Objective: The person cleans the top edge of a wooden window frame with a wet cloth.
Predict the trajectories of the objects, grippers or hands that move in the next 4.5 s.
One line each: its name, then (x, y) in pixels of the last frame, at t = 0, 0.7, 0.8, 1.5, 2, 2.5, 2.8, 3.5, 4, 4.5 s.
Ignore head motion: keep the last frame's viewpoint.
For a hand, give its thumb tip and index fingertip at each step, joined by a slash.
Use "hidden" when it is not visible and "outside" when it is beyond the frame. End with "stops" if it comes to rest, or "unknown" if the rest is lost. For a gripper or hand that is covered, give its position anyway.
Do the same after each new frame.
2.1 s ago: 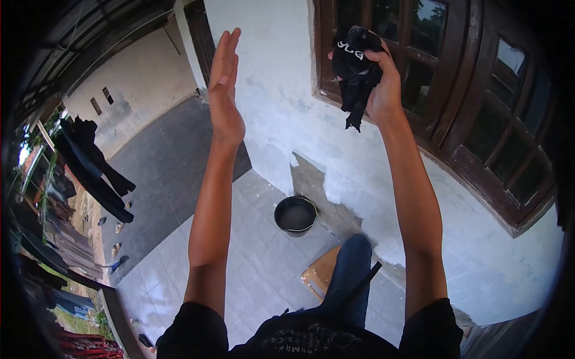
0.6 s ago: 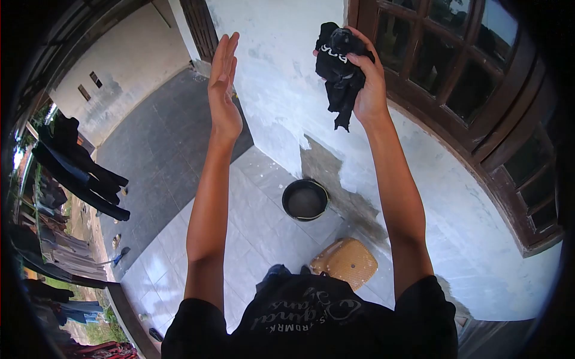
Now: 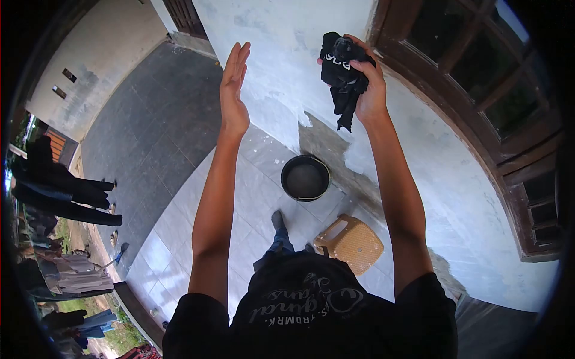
black cloth with white print: (342, 71) (314, 92) (314, 103) (311, 171) (309, 180) (304, 188) (305, 187) (304, 191) (304, 193) hidden
left hand: (238, 73)/(240, 41) (258, 85)/(264, 74) (265, 97)/(269, 87) (283, 169)/(284, 168) (290, 182)/(290, 182) (299, 184)/(298, 187) (300, 181)/(302, 185) (302, 184)/(302, 188) (300, 186)/(303, 190) (300, 192)/(305, 195)
right hand: (355, 60)/(344, 37) (318, 83)/(316, 74) (317, 95)/(314, 87) (312, 161)/(310, 168) (305, 186)/(311, 180) (305, 190)/(307, 188) (303, 188)/(305, 182) (303, 192)/(304, 193) (302, 188)/(305, 189) (298, 193)/(301, 194)

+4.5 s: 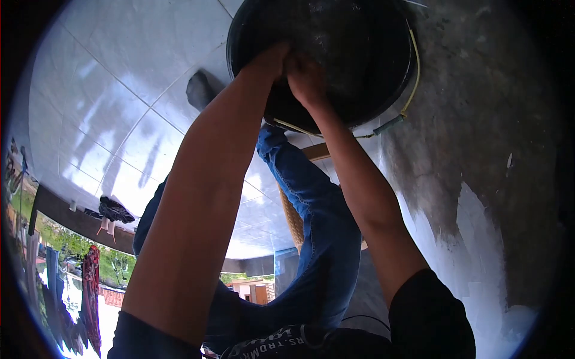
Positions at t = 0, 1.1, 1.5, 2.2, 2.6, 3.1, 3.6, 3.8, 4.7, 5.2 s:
black cloth with white print: hidden hidden (309, 70) (304, 80) (309, 55) (316, 71) (399, 164) (442, 231) hidden hidden
left hand: (290, 41)/(297, 48) (290, 33)/(298, 42) (302, 31)/(313, 43) (321, 78)/(312, 67) (312, 84)/(303, 55) (312, 95)/(306, 58) (378, 200)/(424, 103) (411, 259)/(452, 189) unknown
right hand: (286, 57)/(289, 56) (286, 67)/(295, 55) (309, 99)/(328, 62) (316, 49)/(312, 48) (312, 40)/(320, 36) (326, 50)/(322, 48) (440, 137)/(418, 114) (498, 232)/(473, 183) unknown

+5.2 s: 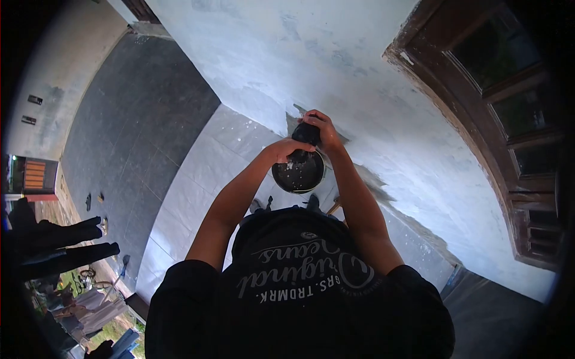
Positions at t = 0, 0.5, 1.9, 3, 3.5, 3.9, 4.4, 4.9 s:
black cloth with white print: (305, 137) (307, 138) (310, 153) (308, 154) (308, 152) (308, 158) (308, 160) (306, 149)
left hand: (312, 149)/(313, 144) (315, 150)/(315, 145) (320, 163)/(312, 152) (311, 163)/(306, 160) (312, 162)/(313, 164) (316, 165)/(309, 170) (315, 165)/(307, 168) (311, 157)/(315, 159)
right hand: (305, 119)/(301, 115) (298, 117)/(302, 123) (305, 136)/(308, 142) (312, 142)/(309, 143) (308, 136)/(304, 135) (301, 138)/(304, 145) (307, 141)/(308, 148) (318, 133)/(308, 133)

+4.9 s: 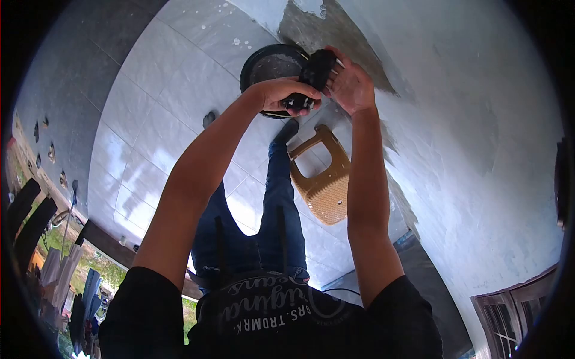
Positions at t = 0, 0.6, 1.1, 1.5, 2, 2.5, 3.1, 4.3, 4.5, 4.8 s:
black cloth with white print: (314, 75) (310, 82) (305, 80) (310, 74) (330, 85) (393, 149) outside outside outside outside
left hand: (319, 94)/(323, 96) (322, 99)/(312, 103) (315, 94)/(304, 96) (320, 97)/(305, 96) (343, 126)/(322, 93) (392, 146)/(359, 106) unknown
right hand: (348, 57)/(326, 47) (299, 49)/(305, 59) (301, 52)/(302, 57) (305, 47)/(306, 60) (357, 88)/(337, 65) (434, 156)/(446, 94) (413, 337)/(456, 324) outside outside outside

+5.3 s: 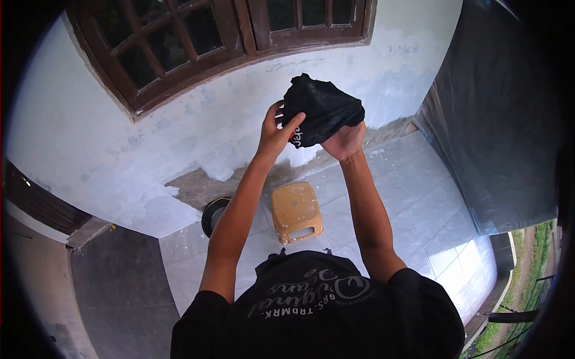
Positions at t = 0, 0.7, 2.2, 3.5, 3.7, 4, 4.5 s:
black cloth with white print: (321, 109) (289, 80) (256, 46) outside outside hidden hidden
left hand: (301, 113)/(289, 104) (193, 82)/(208, 65) (165, 48)/(181, 31) outside unknown
right hand: (356, 101)/(321, 89) (321, 69)/(293, 60) (294, 28)/(256, 23) outside unknown

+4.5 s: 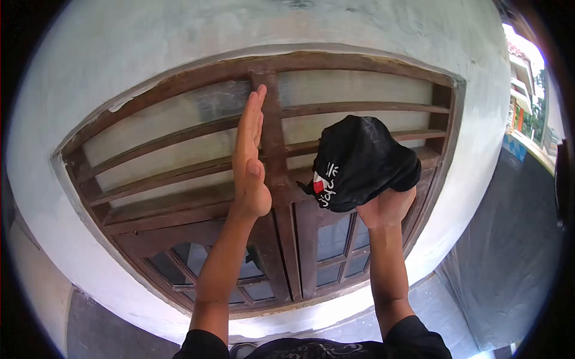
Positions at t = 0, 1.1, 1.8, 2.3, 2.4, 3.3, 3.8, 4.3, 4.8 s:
black cloth with white print: (362, 162) outside outside (261, 29) outside (263, 22) (249, 2) (253, 42) (256, 66)
left hand: (242, 175)/(249, 92) (164, 23)/outside (181, 46)/(171, 3) (195, 70)/(184, 4) (195, 69)/(186, 5) unknown
right hand: (408, 160)/(382, 141) (200, 2)/outside (215, 2)/outside (237, 37)/(224, 17) (237, 12)/outside (232, 50)/(223, 9) (216, 29)/(209, 2) (213, 76)/(226, 26) (217, 92)/(233, 28)

